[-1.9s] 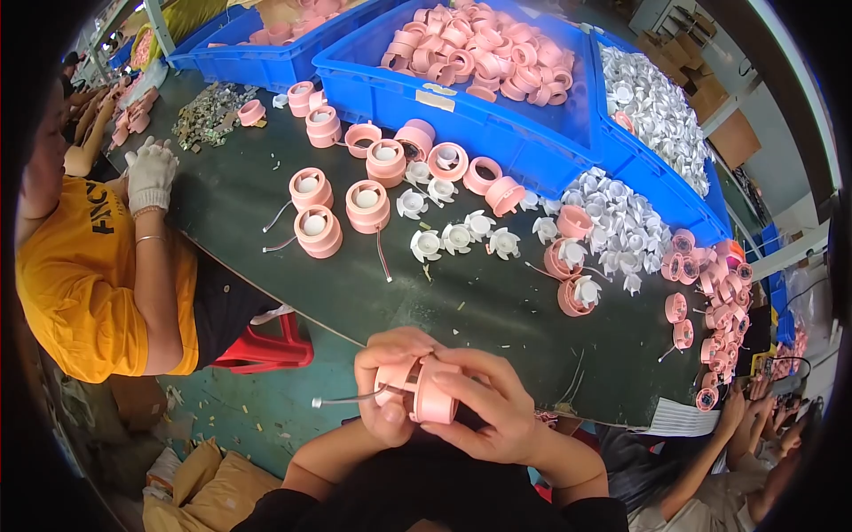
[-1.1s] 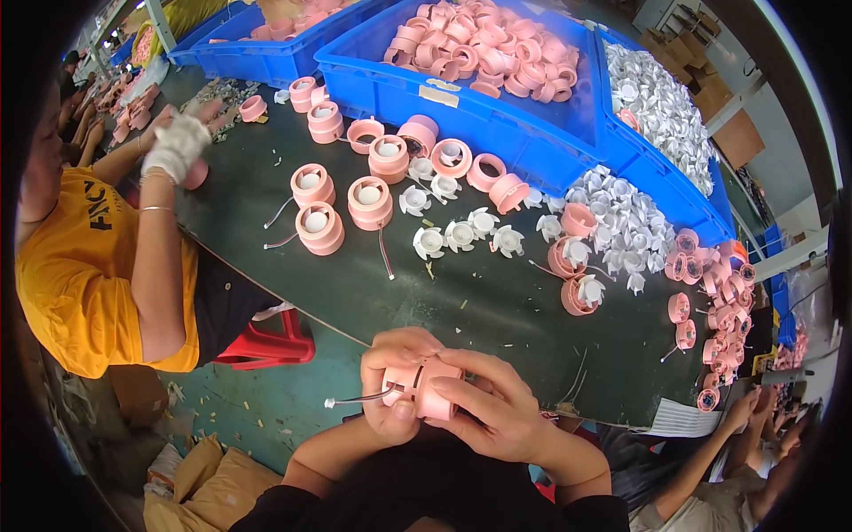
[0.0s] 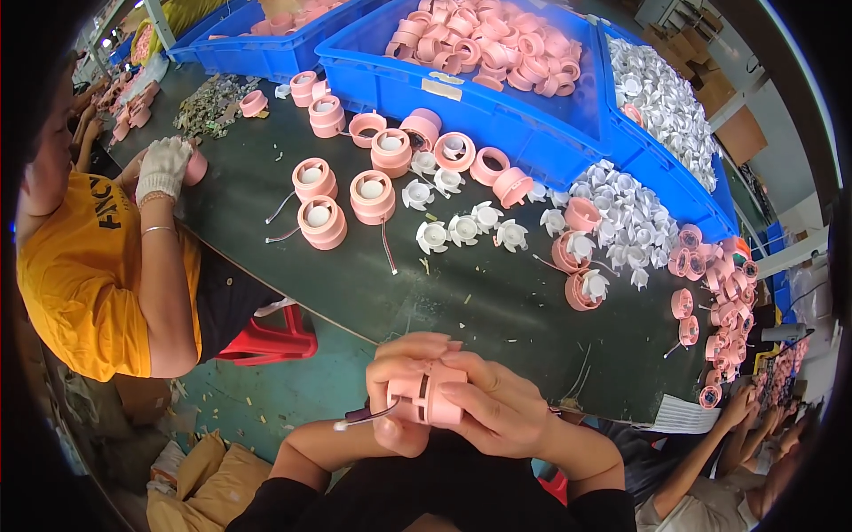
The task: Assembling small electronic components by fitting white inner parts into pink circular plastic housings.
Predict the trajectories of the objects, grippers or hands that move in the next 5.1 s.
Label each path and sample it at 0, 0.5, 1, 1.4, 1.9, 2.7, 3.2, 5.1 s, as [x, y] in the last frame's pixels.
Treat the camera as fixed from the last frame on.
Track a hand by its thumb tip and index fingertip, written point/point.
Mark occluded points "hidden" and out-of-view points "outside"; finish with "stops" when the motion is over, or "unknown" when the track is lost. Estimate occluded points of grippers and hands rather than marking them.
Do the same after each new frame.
pink wired motor housing: [406, 395] [420, 366] [426, 343] [437, 359] [443, 377] [471, 370] [422, 360] hidden
pink ring cover: [446, 396] [457, 372] [444, 369] [430, 390] [439, 409] [473, 400] [453, 374] hidden
left hand: [405, 425]/[413, 366] [414, 369]/[440, 336] [454, 397]/[425, 300] [427, 423]/[424, 328] [431, 444]/[427, 351] [479, 434]/[464, 354] [421, 370]/[438, 333] unknown
right hand: [447, 404]/[444, 385] [452, 383]/[461, 354] [455, 381]/[459, 369] [434, 412]/[452, 336] [442, 424]/[454, 362] [461, 425]/[476, 344] [433, 409]/[466, 337] unknown

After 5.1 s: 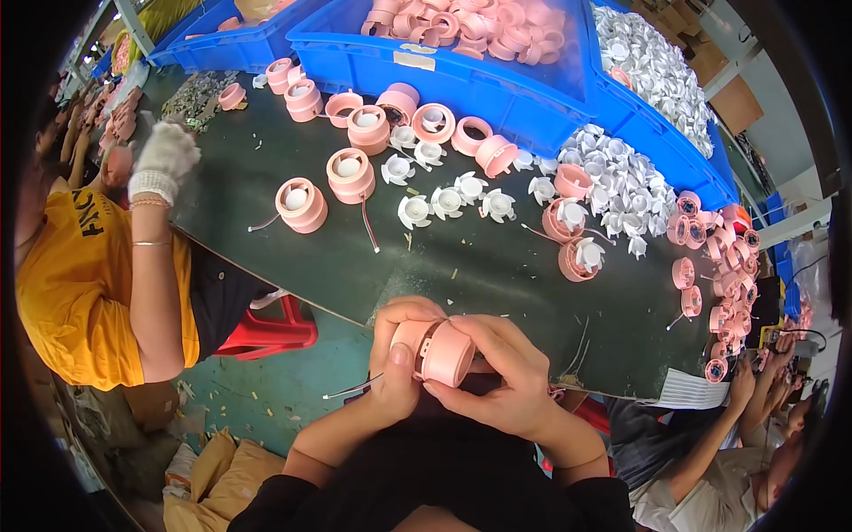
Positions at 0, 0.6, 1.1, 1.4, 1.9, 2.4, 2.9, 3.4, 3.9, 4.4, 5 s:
pink wired motor housing: hidden [410, 344] [414, 348] [411, 345] [412, 347] [411, 343] [413, 348] [414, 356] [431, 331] [435, 322] [429, 324]
pink ring cover: hidden [447, 355] [451, 360] [458, 358] [448, 358] [452, 359] [450, 359] [451, 366] [475, 337] [475, 323] [469, 327]

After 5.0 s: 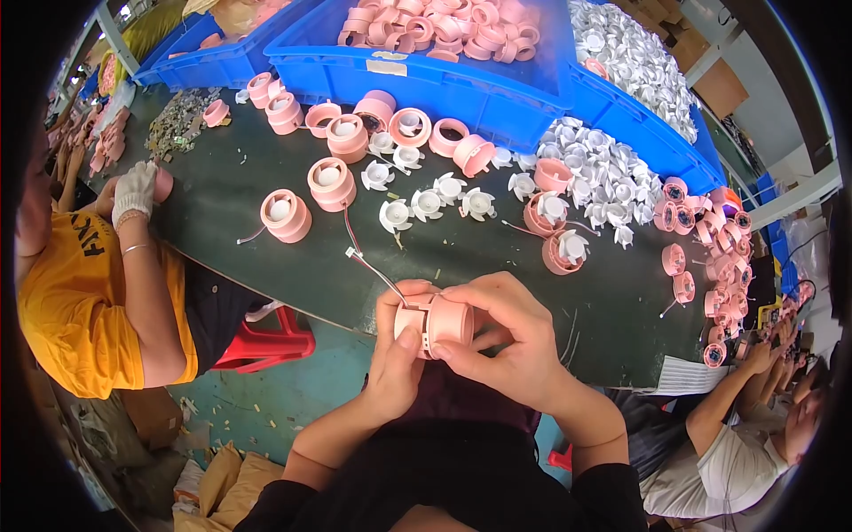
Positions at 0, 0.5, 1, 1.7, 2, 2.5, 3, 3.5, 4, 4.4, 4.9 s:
pink wired motor housing: [413, 325] [411, 323] [407, 328] [424, 333] [419, 347] [272, 253] [252, 212] stops
pink ring cover: [450, 326] [447, 328] [441, 338] [418, 366] [413, 376] [262, 262] [245, 203] stops
pink wired motor housing: [563, 253] [563, 253] [563, 253] [563, 253] [563, 253] [554, 252] [463, 269] [428, 264] [431, 290] [409, 300] [398, 317]
pink ring cover: [473, 154] [473, 154] [473, 154] [473, 154] [473, 154] [473, 154] [473, 154] [479, 165] [465, 295] [458, 321] [444, 327]
left hand: [411, 326]/[420, 280] [403, 324]/[421, 281] [423, 346]/[422, 282] [393, 399]/[410, 293] [402, 403]/[403, 312] [253, 242]/[259, 240] [392, 277]/[352, 211] [438, 293]/[421, 238] [447, 319]/[426, 262] [402, 326]/[273, 381] [391, 330]/[400, 263]
right hand: [444, 346]/[449, 292] [439, 348]/[442, 293] [426, 361]/[441, 309] [423, 386]/[438, 314] [417, 385]/[436, 334] [513, 280]/[551, 238] [480, 287]/[500, 255] [478, 188]/[486, 162] [454, 330]/[461, 261] [441, 354]/[460, 292] [436, 368]/[445, 305]

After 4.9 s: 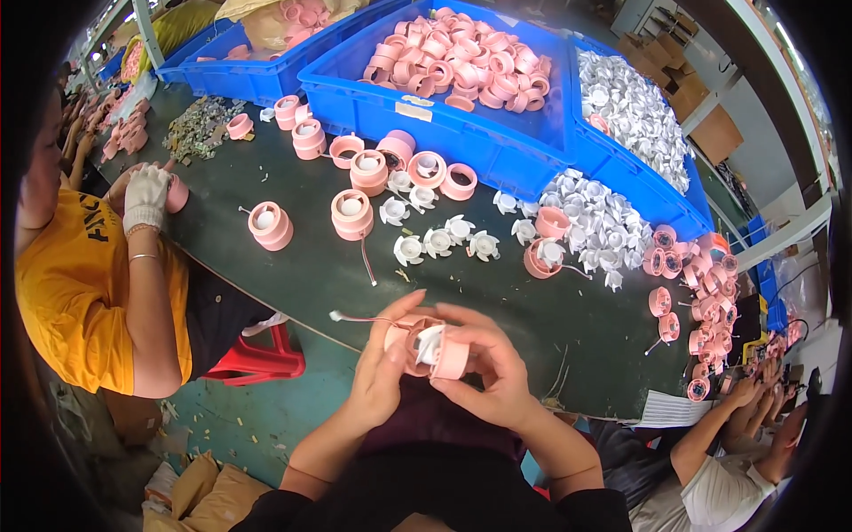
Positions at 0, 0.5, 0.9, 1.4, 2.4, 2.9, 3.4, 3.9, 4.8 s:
pink wired motor housing: [410, 342] [404, 355] [402, 359] [400, 375] [413, 367] [416, 389] [388, 303] [291, 217] [291, 217]
pink ring cover: [451, 352] [442, 364] [438, 366] [436, 380] [443, 372] [444, 393] [395, 309] [285, 205] [285, 205]
pink wired motor housing: [543, 258] [543, 258] [543, 258] [543, 258] [543, 258] [543, 258] [543, 258] [503, 298] [418, 311]
left hand: [404, 352]/[413, 294] [385, 350]/[410, 312] [399, 366]/[413, 325] [403, 398]/[411, 351] [399, 369]/[427, 332] [407, 384]/[438, 346] [383, 310]/[357, 264] [320, 270]/[286, 236] [450, 339]/[421, 279]
right hand: [440, 391]/[453, 333] [429, 393]/[445, 333] [421, 398]/[439, 344] [420, 412]/[434, 371] [425, 400]/[440, 353] [426, 411]/[442, 374] [428, 347]/[441, 290] [498, 300]/[522, 282] [544, 234]/[542, 221]

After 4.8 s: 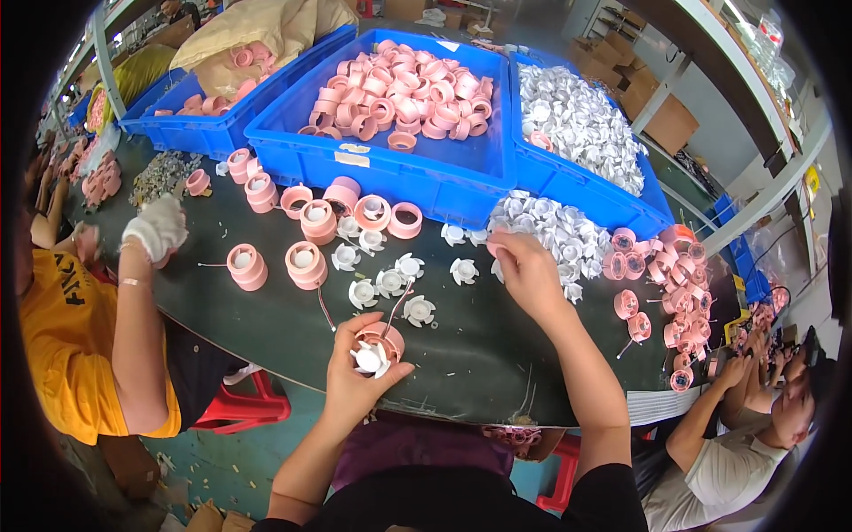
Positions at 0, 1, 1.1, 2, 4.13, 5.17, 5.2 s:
pink wired motor housing: [378, 348] [386, 377] [386, 373] [371, 399] [255, 314] [267, 304] [267, 304]
pink ring cover: [501, 245] [456, 366] [449, 368] [400, 410] [251, 308] [261, 298] [261, 298]
pink wired motor housing: [614, 266] [614, 266] [614, 266] [614, 266] [614, 266] [513, 316] [503, 310]
left hand: [413, 372]/[377, 318] [414, 397]/[382, 342] [411, 396]/[379, 337] [354, 400]/[369, 360] [236, 301]/[240, 289] [502, 351]/[536, 304] [496, 348]/[529, 304]
right hand: [495, 258]/[491, 245] [466, 393]/[470, 338] [454, 401]/[460, 333] [405, 431]/[401, 383] [575, 297]/[599, 273] [558, 326]/[560, 302] [566, 313]/[569, 292]

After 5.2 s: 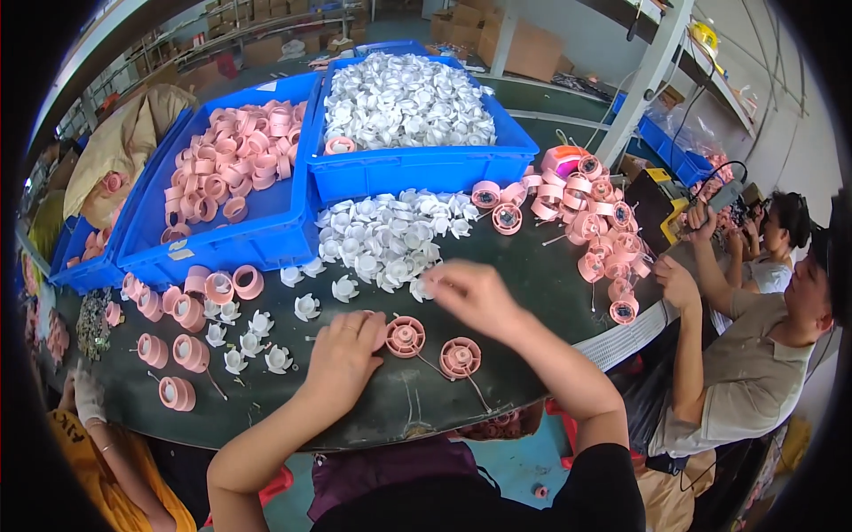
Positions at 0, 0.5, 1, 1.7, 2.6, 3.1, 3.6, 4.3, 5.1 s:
pink wired motor housing: [371, 326] [326, 349] [320, 360] [306, 396] [321, 413] [323, 418] [323, 416] [314, 390] [323, 362]
white plastic impeller: [422, 289] [450, 281] [359, 354] [316, 402] [319, 414] [323, 414] [323, 416] [326, 388] [345, 340]
left hand: [378, 365]/[383, 313] [323, 347]/[312, 325] [308, 350]/[307, 335] [279, 405]/[281, 366] [299, 424]/[286, 385] [298, 428]/[290, 388] [302, 426]/[302, 383] [304, 390]/[305, 351] [333, 369]/[316, 338]
right hand: [433, 305]/[428, 281] [449, 298]/[452, 269] [362, 373]/[355, 331] [334, 419]/[317, 379] [334, 428]/[314, 387] [338, 433]/[318, 386] [336, 430]/[325, 393] [341, 391]/[346, 364] [365, 345]/[375, 338]

